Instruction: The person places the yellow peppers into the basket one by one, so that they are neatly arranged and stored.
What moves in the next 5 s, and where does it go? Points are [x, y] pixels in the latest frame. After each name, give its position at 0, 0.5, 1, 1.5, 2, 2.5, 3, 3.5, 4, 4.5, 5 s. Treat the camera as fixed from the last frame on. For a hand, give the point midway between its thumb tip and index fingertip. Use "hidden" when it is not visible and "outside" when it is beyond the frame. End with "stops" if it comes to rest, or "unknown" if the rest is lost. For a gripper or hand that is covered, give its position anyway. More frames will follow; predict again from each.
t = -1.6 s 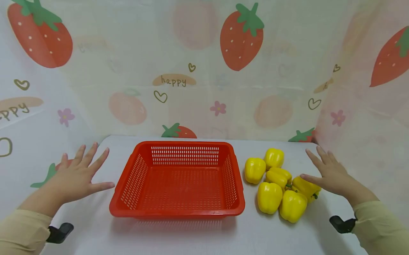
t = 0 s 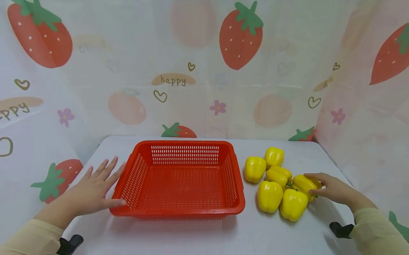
left hand: [129, 179] [132, 183] [132, 186] [134, 187] unknown
right hand: [296, 180] [296, 180] [296, 180] [297, 178] [298, 176] [304, 178] [302, 175] [300, 174] [299, 177] stops

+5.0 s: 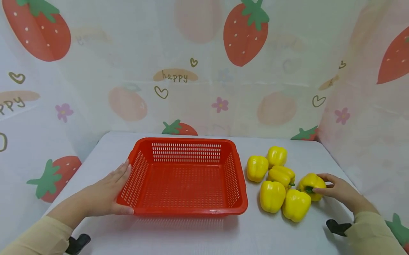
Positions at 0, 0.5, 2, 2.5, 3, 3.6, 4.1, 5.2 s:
yellow bell pepper: [312, 186] [312, 187] [302, 161] [284, 153] [269, 146] [250, 139] [231, 140] [198, 150]
right hand: [304, 178] [304, 179] [294, 155] [277, 147] [262, 141] [243, 136] [225, 136] [194, 147]

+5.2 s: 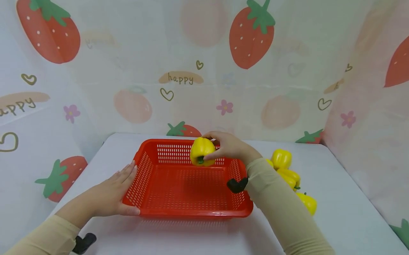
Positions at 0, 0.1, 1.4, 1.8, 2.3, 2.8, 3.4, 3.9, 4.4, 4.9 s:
yellow bell pepper: [203, 152] [201, 152] [172, 161] [165, 164] [165, 168] [166, 170] [166, 171] [163, 169] stops
right hand: [199, 148] [198, 149] [170, 156] [164, 158] [163, 164] [163, 166] [166, 167] [164, 165] [162, 164] [163, 162]

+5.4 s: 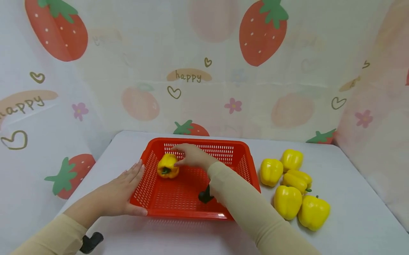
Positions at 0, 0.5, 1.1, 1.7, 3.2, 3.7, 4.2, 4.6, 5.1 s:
right hand: [172, 156] [170, 156] [178, 147] [189, 144] [247, 143] [272, 151] [290, 164] [299, 176] [305, 187]

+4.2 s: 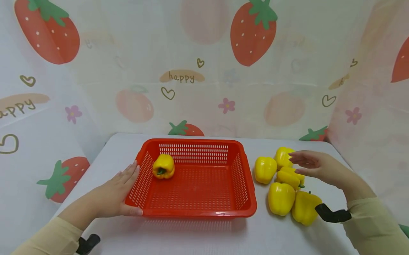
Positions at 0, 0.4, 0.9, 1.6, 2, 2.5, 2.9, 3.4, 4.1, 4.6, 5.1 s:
yellow bell pepper: [306, 208] [306, 208] [306, 208] [306, 208] [305, 209] [306, 209] [307, 212] [307, 210] [312, 203] [316, 197] [317, 197]
right hand: [282, 161] [291, 173] [298, 184] [299, 189] [299, 191] [299, 193] [299, 194] [301, 198] [306, 194] [311, 188] [312, 185]

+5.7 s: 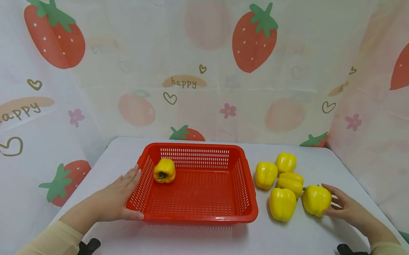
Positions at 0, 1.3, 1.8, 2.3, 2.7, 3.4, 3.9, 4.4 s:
yellow bell pepper: [316, 200] [316, 200] [322, 195] [313, 184] [298, 174] [276, 159] [257, 154] [239, 154]
right hand: [310, 192] [310, 193] [315, 188] [307, 177] [293, 168] [272, 155] [255, 150] [237, 151]

